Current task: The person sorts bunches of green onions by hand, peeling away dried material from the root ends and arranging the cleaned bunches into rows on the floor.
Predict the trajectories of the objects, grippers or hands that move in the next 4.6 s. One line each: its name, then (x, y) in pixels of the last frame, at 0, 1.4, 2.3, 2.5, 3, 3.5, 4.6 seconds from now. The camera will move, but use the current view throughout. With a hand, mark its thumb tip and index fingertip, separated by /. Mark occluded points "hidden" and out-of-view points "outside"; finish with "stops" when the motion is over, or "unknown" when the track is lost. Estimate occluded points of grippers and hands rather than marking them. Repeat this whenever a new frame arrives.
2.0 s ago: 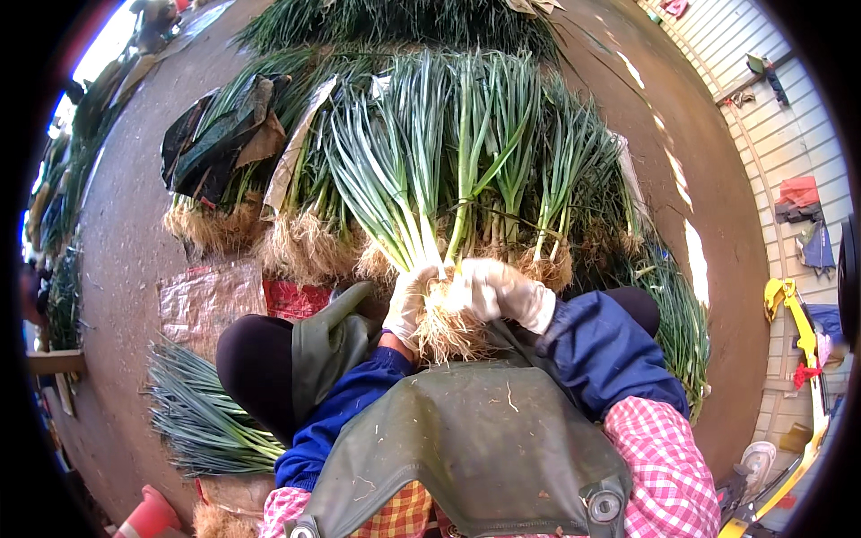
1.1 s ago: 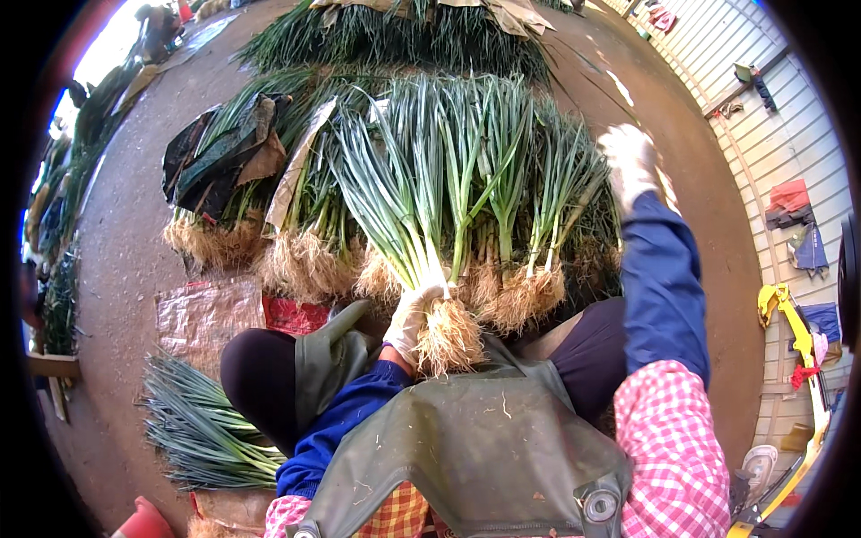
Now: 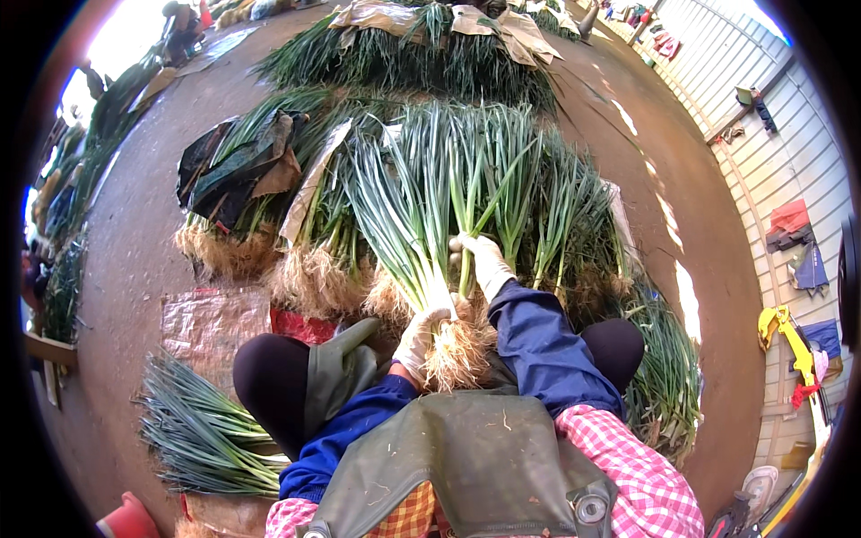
bunch of green onions: (425, 253) (428, 259) (419, 241) (417, 240) (416, 261) (433, 258) (446, 247)
single green onion leaf: hidden (567, 266) (514, 268) (638, 289) hidden hidden hidden
left hand: (443, 311)/(453, 300) (448, 313)/(457, 305) (445, 280)/(470, 279) (433, 273)/(466, 270) (425, 306)/(434, 304) (434, 307)/(448, 303) (486, 305)/(497, 290)
right hand: (462, 233)/(453, 236) (495, 270)/(479, 281) (527, 332)/(521, 345) (651, 353)/(646, 372) (520, 314)/(507, 312) (473, 312)/(459, 306) (500, 316)/(501, 311)

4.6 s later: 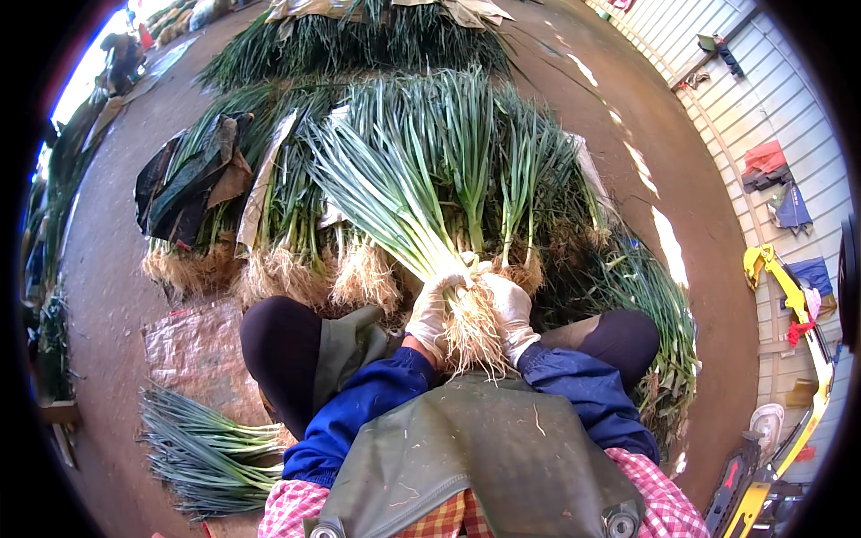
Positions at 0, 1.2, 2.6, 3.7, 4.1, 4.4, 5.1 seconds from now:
bunch of green onions: (410, 222) (407, 234) (387, 230) (400, 206) (396, 196) (389, 205) (383, 213)
left hand: (460, 278)/(471, 260) (445, 261)/(462, 248) (427, 276)/(436, 272) (374, 277)/(362, 279) (367, 268)/(369, 267) (328, 266)/(329, 265) (373, 280)/(375, 262)
right hand: (478, 286)/(479, 281) (504, 352)/(507, 365) (475, 288)/(482, 278) (378, 235)/(364, 242) (390, 246)/(382, 251) (394, 244)/(382, 251) (377, 246)/(347, 259)

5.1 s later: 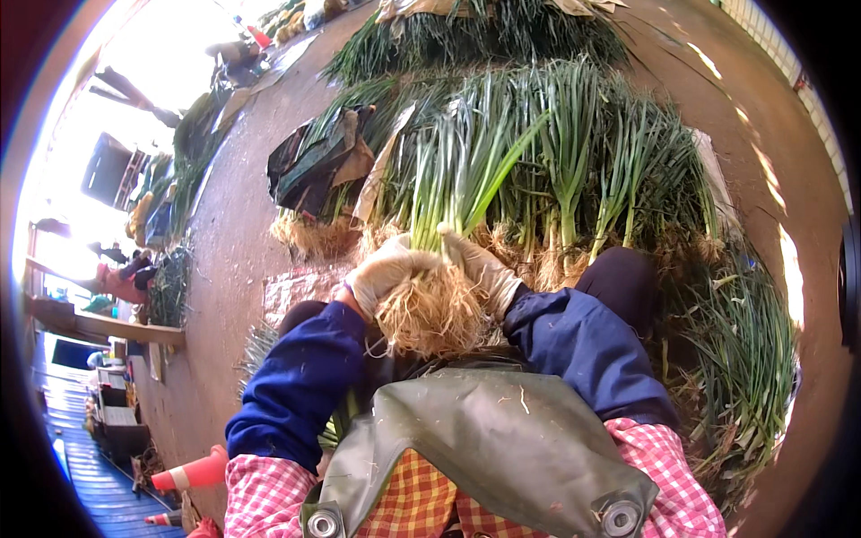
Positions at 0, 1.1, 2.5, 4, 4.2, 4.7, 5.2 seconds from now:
bunch of green onions: (455, 202) (484, 178) (404, 82) (460, 63) (342, 26) outside (277, 3)
left hand: (436, 260)/(445, 246) (351, 258)/(323, 226) (369, 314)/(357, 250) (272, 21)/(271, 18) unknown
right hand: (448, 231)/(424, 241) (489, 143)/(449, 121) (359, 69)/(350, 80) (394, 96)/(357, 111) (543, 118)/(507, 134) (655, 175)/(656, 162) (621, 143)/(616, 140)

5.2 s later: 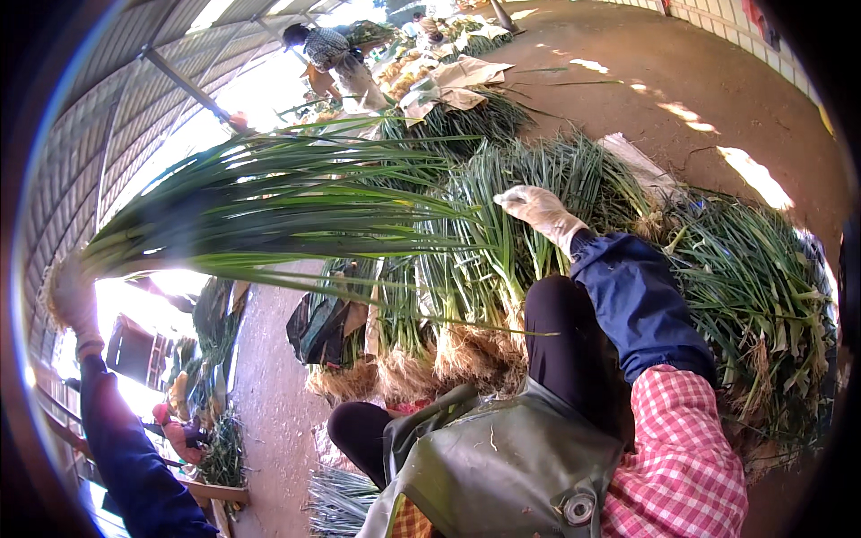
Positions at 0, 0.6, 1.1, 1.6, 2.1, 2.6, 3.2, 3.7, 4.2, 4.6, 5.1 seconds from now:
bunch of green onions: (249, 208) (258, 234) (268, 251) (278, 251) (284, 264) (304, 249) (287, 226) (284, 245) (304, 262) (254, 220) (258, 213)
left hand: (82, 264)/(79, 251) (91, 274)/(83, 251) (106, 273)/(102, 251) (111, 264)/(108, 245) (133, 267)/(134, 254) (165, 233)/(167, 223) (119, 258)/(116, 239) (107, 273)/(101, 253) (145, 270)/(144, 258) (98, 293)/(100, 278) (88, 294)/(88, 276)
right hand: (501, 205)/(500, 205) (417, 216)/(406, 211) (411, 226)/(406, 237) (422, 239)/(416, 250) (416, 249)/(421, 259) (469, 209)/(478, 213) (595, 174)/(594, 151) (478, 176)/(483, 172) (561, 208)/(566, 209) (531, 209)/(522, 172) (483, 185)/(468, 148)

